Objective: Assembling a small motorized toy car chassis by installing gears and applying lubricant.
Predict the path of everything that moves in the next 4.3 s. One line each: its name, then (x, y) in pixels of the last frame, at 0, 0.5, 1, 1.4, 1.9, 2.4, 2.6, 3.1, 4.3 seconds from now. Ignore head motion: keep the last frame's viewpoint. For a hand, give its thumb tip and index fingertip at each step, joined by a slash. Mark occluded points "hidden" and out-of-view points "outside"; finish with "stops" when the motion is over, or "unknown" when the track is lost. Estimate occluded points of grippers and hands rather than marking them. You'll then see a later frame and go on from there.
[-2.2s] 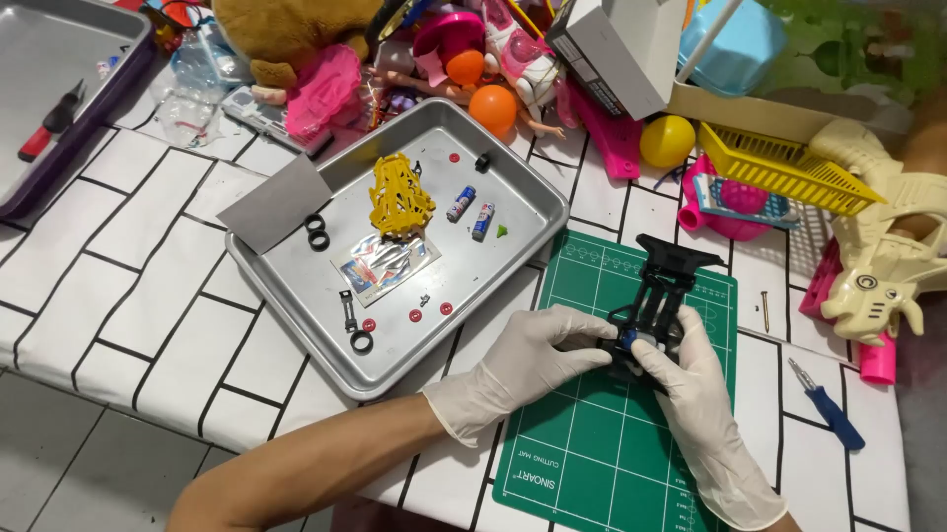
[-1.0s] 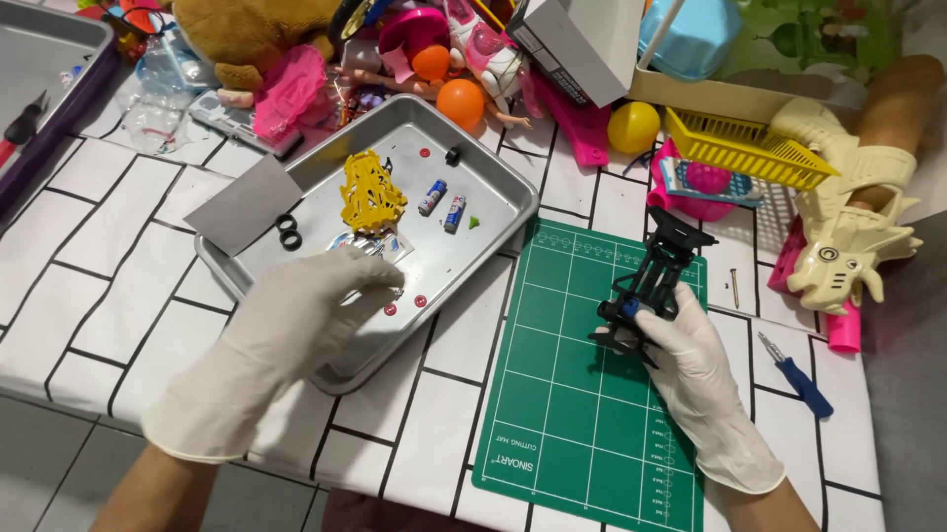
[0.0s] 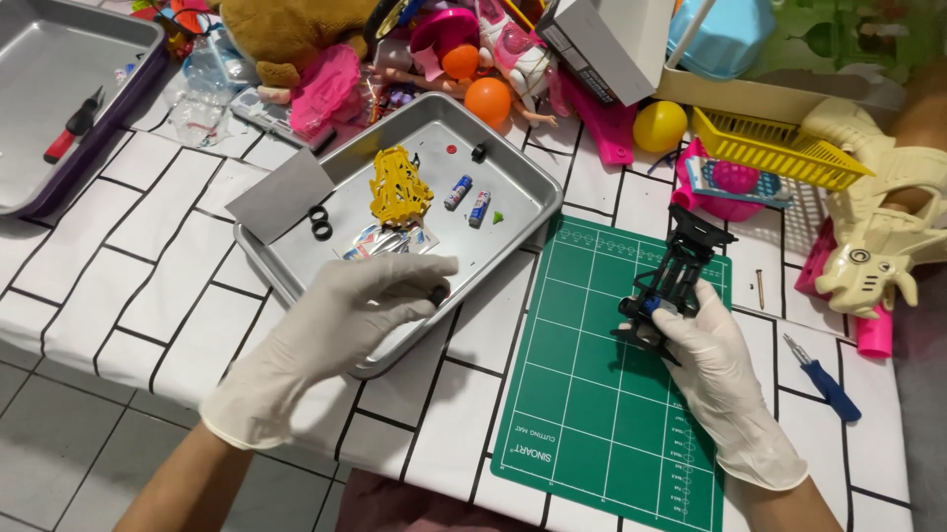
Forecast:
small black wheel: (440, 293) (607, 292) (619, 308) stops
left hand: (438, 311)/(455, 272) (606, 303)/(620, 275) (613, 320)/(617, 288) (612, 322)/(617, 291) (614, 331)/(614, 299) (616, 328)/(618, 294) (624, 341)/(622, 294) (614, 334)/(620, 307) (612, 323)/(615, 295)
right hand: (651, 310)/(664, 272) (637, 315)/(670, 266) (621, 325)/(662, 273) stops

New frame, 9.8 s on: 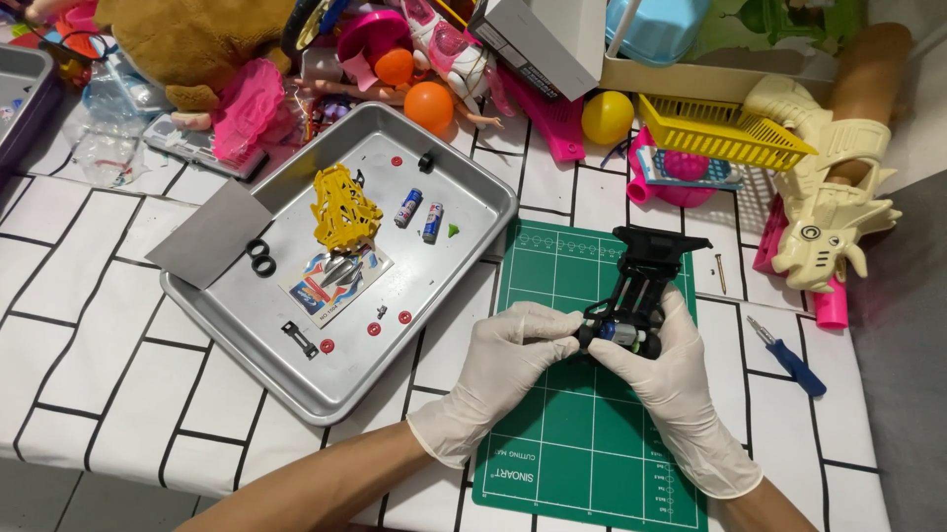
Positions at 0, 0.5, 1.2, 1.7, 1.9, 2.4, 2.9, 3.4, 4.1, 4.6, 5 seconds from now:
black toy car chassis: (636, 296) (641, 288) (635, 298) (636, 290) (627, 291) (614, 293) (617, 292) (610, 292) (579, 304) (594, 327) (599, 347)
small black wheel: (584, 335) (591, 328) (589, 341) (588, 332) (583, 330) (572, 320) (572, 319) (569, 326) hidden hidden hidden
left hand: (582, 347)/(576, 319) (584, 340)/(582, 312) (589, 356)/(582, 325) (597, 352)/(589, 305) (594, 352)/(585, 315) (583, 332)/(577, 308) (584, 334)/(576, 312) (583, 341)/(573, 294) (590, 337)/(571, 311) (604, 357)/(586, 325) (614, 387)/(598, 337)
right hand: (584, 343)/(625, 288) (594, 338)/(630, 289) (587, 351)/(622, 291) (591, 341)/(623, 287) (587, 345)/(614, 289) (618, 347)/(615, 273) (616, 346)/(615, 275) (625, 357)/(624, 284) (611, 353)/(613, 293) (621, 332)/(645, 260) (607, 335)/(613, 312)

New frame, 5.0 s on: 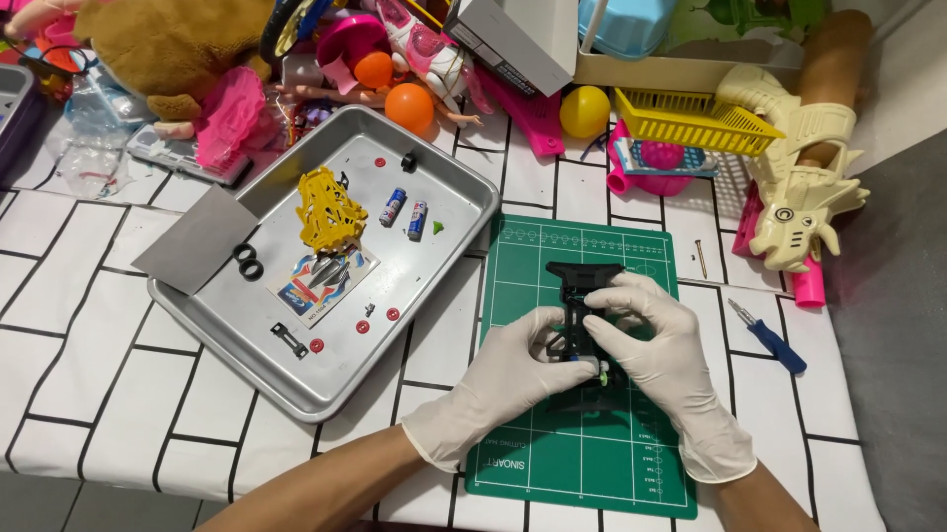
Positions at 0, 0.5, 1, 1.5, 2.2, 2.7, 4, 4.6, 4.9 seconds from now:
left hand: (596, 370)/(580, 324) (599, 366)/(584, 317) (600, 366)/(577, 311) (591, 366)/(572, 299) (575, 364)/(553, 306) (581, 361)/(547, 315) (579, 365)/(558, 296) stops
right hand: (590, 322)/(595, 300) (593, 309)/(592, 302) (593, 304)/(592, 297) (613, 301)/(615, 273) (601, 304)/(597, 288) (580, 310)/(580, 291) (582, 308)/(576, 299) stops

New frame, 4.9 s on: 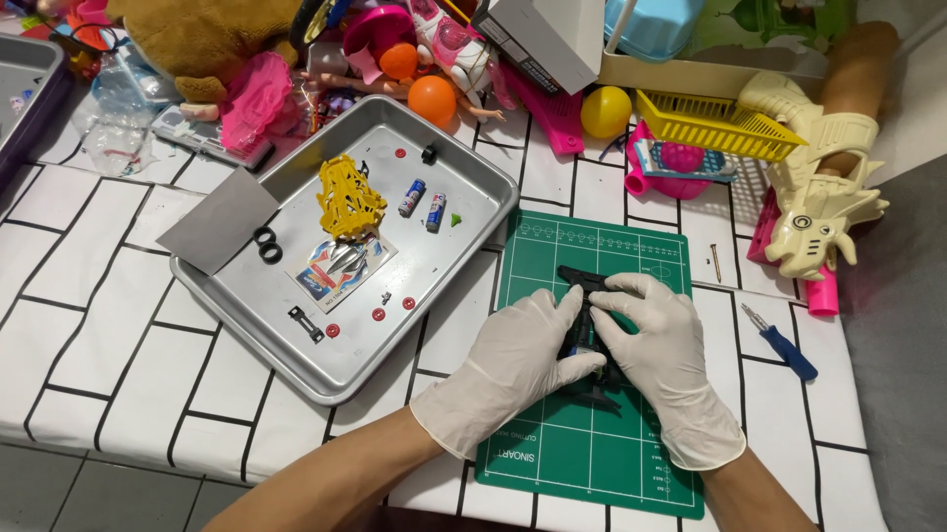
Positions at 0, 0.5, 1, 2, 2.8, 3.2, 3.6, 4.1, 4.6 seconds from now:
yellow car body shell: (349, 198) (349, 198) (349, 198) (301, 175) (326, 191) stops
left hand: (599, 362)/(576, 288) (578, 328)/(575, 267) (429, 223)/(441, 185) (275, 204)/(280, 184) (312, 234)/(294, 201) (377, 305)/(384, 312) (374, 291)/(396, 279) (372, 292)/(398, 294) (409, 286)/(415, 274)
right hand: (596, 307)/(592, 299) (632, 294)/(628, 269) (652, 297)/(657, 268) (648, 301)/(646, 277) stops

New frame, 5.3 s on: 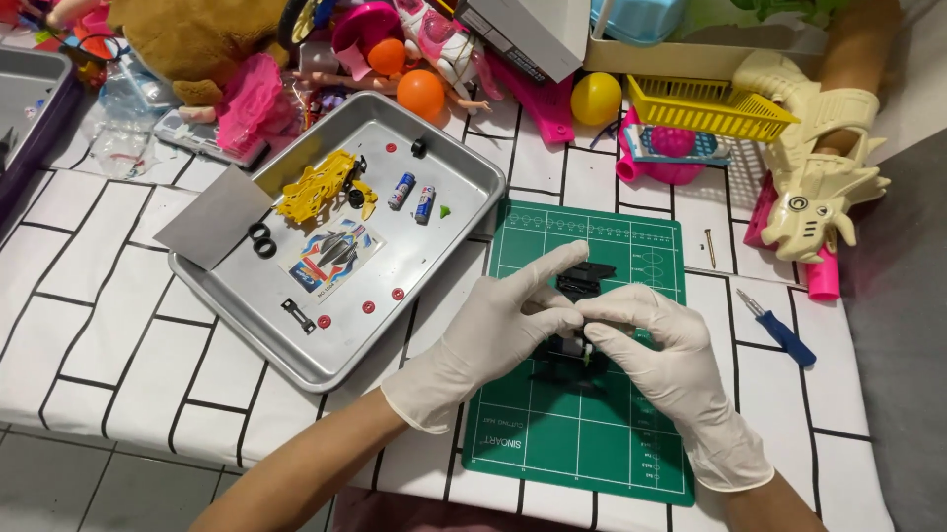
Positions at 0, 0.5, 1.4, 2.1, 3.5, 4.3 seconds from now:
left hand: (580, 322)/(585, 248) (582, 318)/(591, 249) (551, 307)/(565, 277) (558, 292)/(544, 243) (561, 298)/(552, 270) (560, 296)/(551, 270)
right hand: (585, 325)/(575, 307) (589, 317)/(588, 305) (596, 287)/(589, 281) (583, 286)/(588, 287) (582, 285)/(577, 293) (578, 299)/(581, 301)

